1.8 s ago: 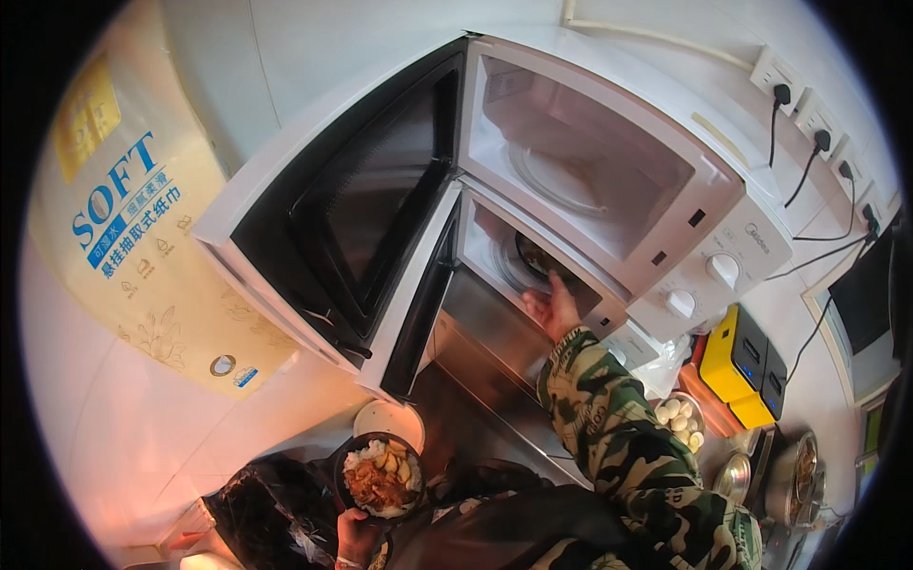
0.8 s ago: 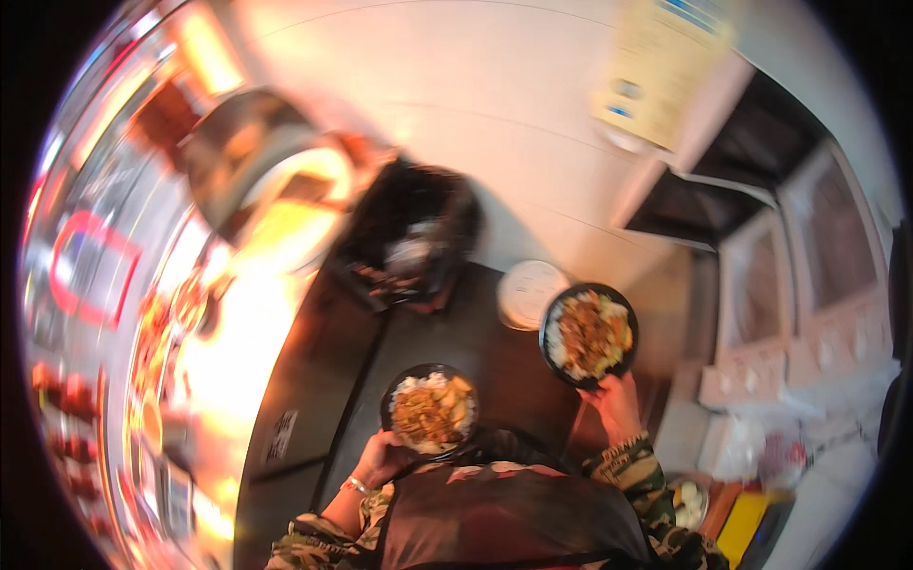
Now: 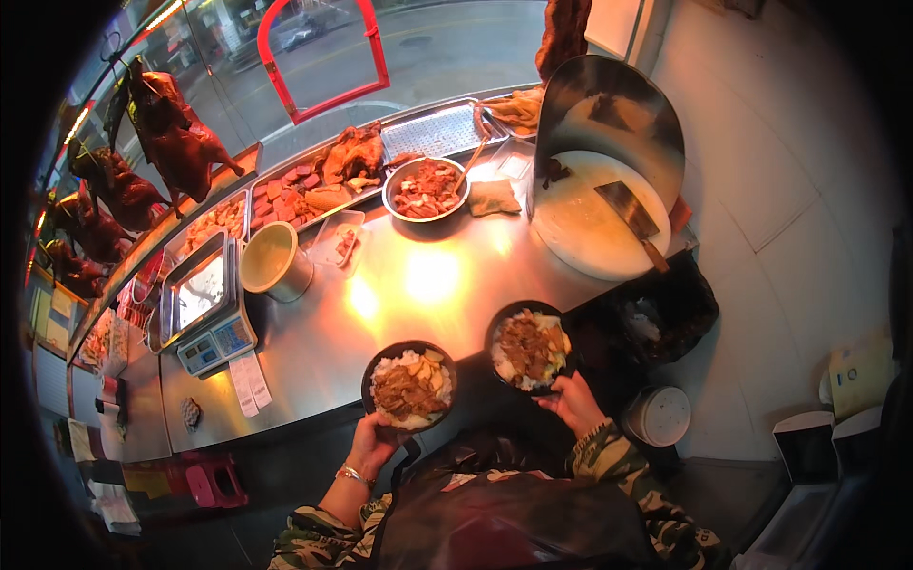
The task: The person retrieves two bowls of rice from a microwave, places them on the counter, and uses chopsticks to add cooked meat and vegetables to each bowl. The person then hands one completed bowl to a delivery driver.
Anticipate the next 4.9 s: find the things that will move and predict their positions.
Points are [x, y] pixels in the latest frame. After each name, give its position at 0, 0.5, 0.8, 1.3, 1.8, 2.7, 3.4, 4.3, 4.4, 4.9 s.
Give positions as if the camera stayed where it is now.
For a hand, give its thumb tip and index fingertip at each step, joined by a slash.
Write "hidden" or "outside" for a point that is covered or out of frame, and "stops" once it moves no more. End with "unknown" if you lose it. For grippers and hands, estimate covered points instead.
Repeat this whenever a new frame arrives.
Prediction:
black bowl of rice and meat: [409, 386] [382, 284] [380, 270] stops
black bowl of rice, meat and cabbage: [529, 348] [475, 261] stops
pair of wooden chopsticks: [469, 164] [469, 164] [469, 164] [474, 159] [494, 155] [520, 220] [516, 240] [531, 234] stops
left hand: [387, 421]/[402, 398] [372, 322]/[379, 308] [380, 315]/[378, 306] [395, 318]/[390, 318] [393, 320]/[390, 316] [443, 321]/[447, 322] [435, 322]/[440, 322] [434, 329]/[436, 329] stops
right hand: [554, 382]/[552, 359] [509, 281]/[502, 272] [513, 191]/[514, 187] [480, 154]/[485, 165] [512, 152]/[513, 162] [536, 235]/[534, 237] [525, 256]/[527, 255] [541, 247]/[543, 251] [544, 243]/[546, 244] [532, 244]/[538, 248]

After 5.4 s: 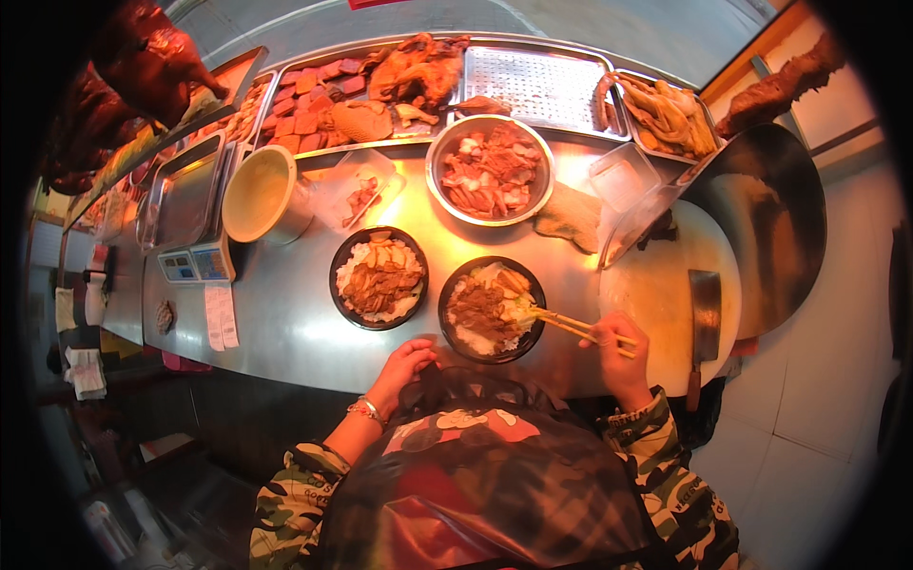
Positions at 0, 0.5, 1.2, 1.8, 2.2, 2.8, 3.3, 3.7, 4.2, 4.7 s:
pair of wooden chopsticks: [582, 328] [443, 262] [573, 335] [566, 334] [557, 335] [582, 322] [395, 242] [571, 266] [579, 308] [577, 311]
right hand: [598, 324]/[596, 335] [462, 241]/[456, 257] [594, 323]/[588, 333] [568, 328]/[566, 336] [563, 332]/[564, 340] [604, 309]/[596, 321] [396, 227]/[397, 236] [599, 249]/[586, 261] [600, 300]/[588, 308] [593, 300]/[584, 308]

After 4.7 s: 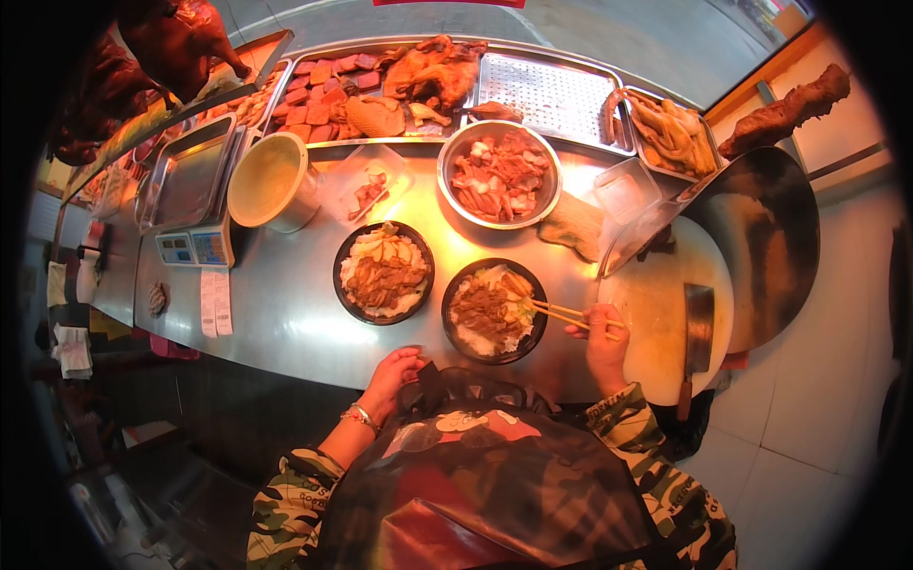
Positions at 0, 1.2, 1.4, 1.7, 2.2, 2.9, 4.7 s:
pair of wooden chopsticks: [578, 318] [570, 309] [574, 309] [584, 310] [570, 278] [370, 243] [527, 277]
right hand: [594, 308]/[585, 315] [580, 296]/[576, 308] [587, 294]/[582, 305] [614, 290]/[603, 302] [615, 247]/[598, 264] [380, 231]/[381, 241] [531, 267]/[543, 272]

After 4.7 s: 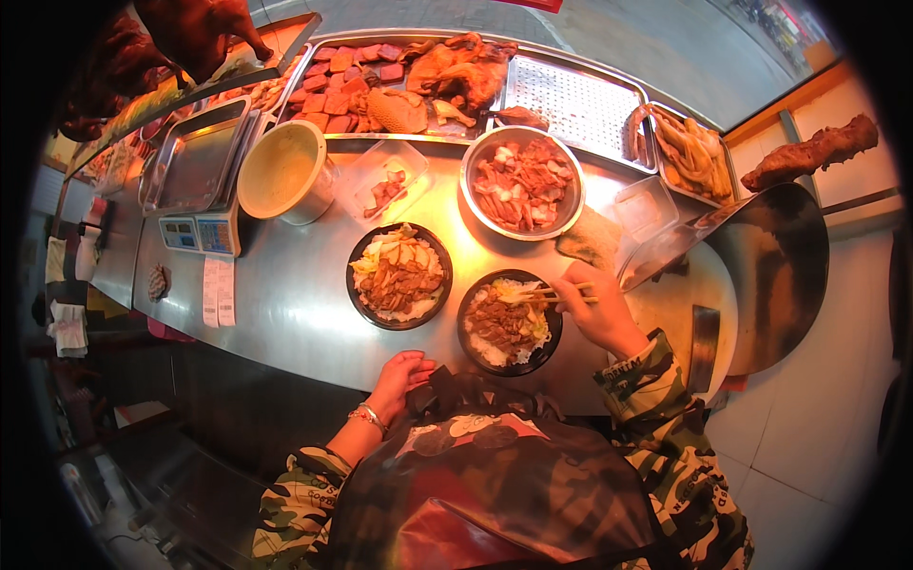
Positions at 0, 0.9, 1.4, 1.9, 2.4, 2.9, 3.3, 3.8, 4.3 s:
pair of wooden chopsticks: [548, 294] [506, 239] [418, 235] [541, 261] [567, 290] [579, 294] [590, 292] [470, 242] [564, 296]
right hand: [553, 284]/[563, 289] [540, 213]/[528, 231] [433, 208]/[431, 226] [563, 241]/[553, 255] [582, 271]/[573, 283] [602, 277]/[592, 290] [623, 270]/[610, 287] [497, 216]/[485, 232] [586, 281]/[575, 291]

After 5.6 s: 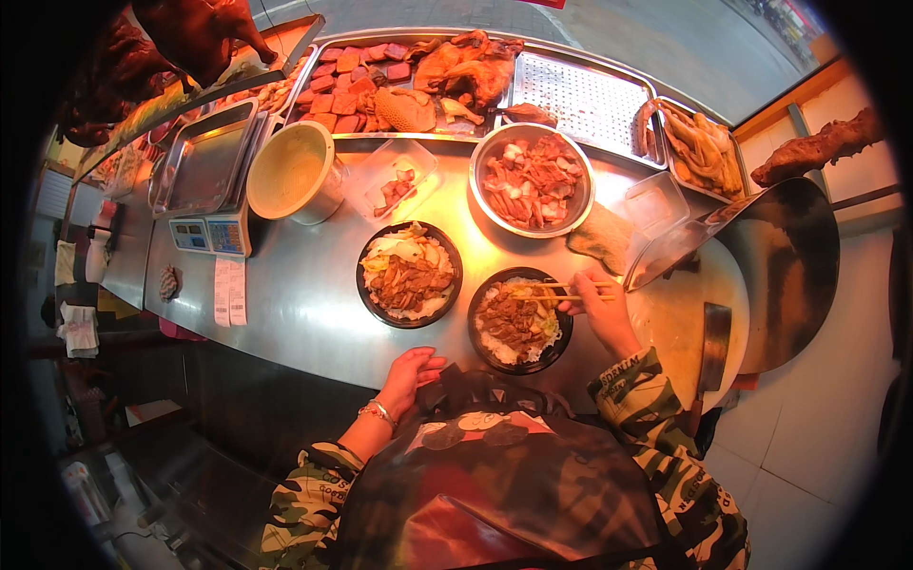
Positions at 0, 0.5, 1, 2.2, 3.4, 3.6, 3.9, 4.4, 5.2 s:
pair of wooden chopsticks: [564, 291] [582, 290] [568, 296] [466, 243] [597, 339] [596, 335] [610, 338] [601, 339] [611, 332]
right hand: [580, 272]/[571, 285] [601, 272]/[591, 282] [577, 283]/[570, 293] [482, 227]/[473, 238] [610, 336]/[606, 344] [610, 327]/[603, 335] [623, 329]/[615, 339] [610, 332]/[605, 341] [635, 324]/[624, 333]

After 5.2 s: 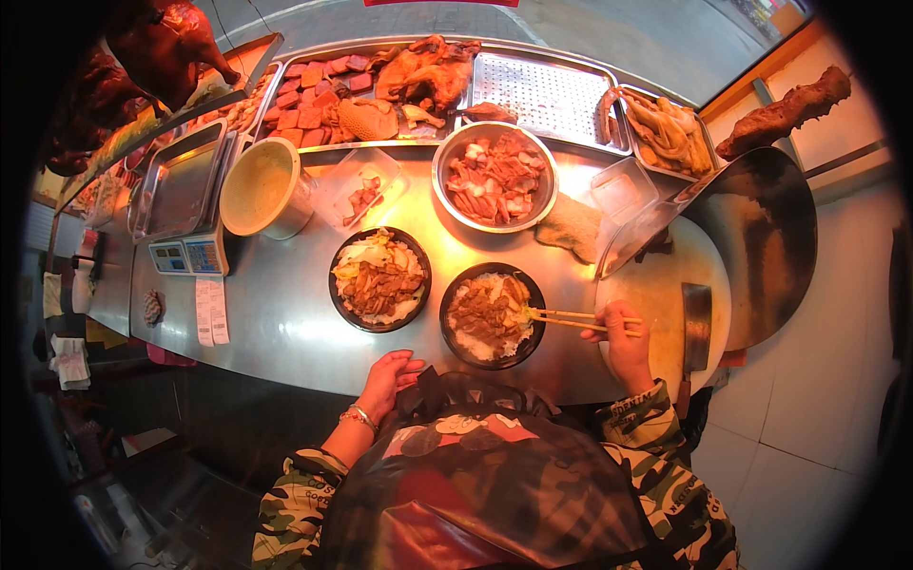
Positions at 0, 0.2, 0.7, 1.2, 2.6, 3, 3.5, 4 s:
pair of wooden chopsticks: [585, 319] [586, 307] [447, 255] [381, 249] [416, 239] [414, 245] [425, 265] [432, 263]
right hand: [608, 309]/[599, 319] [622, 292]/[607, 303] [462, 246]/[457, 253] [386, 238]/[388, 240] [422, 232]/[424, 235] [412, 246]/[415, 241] [423, 262]/[427, 260] [431, 266]/[438, 266]

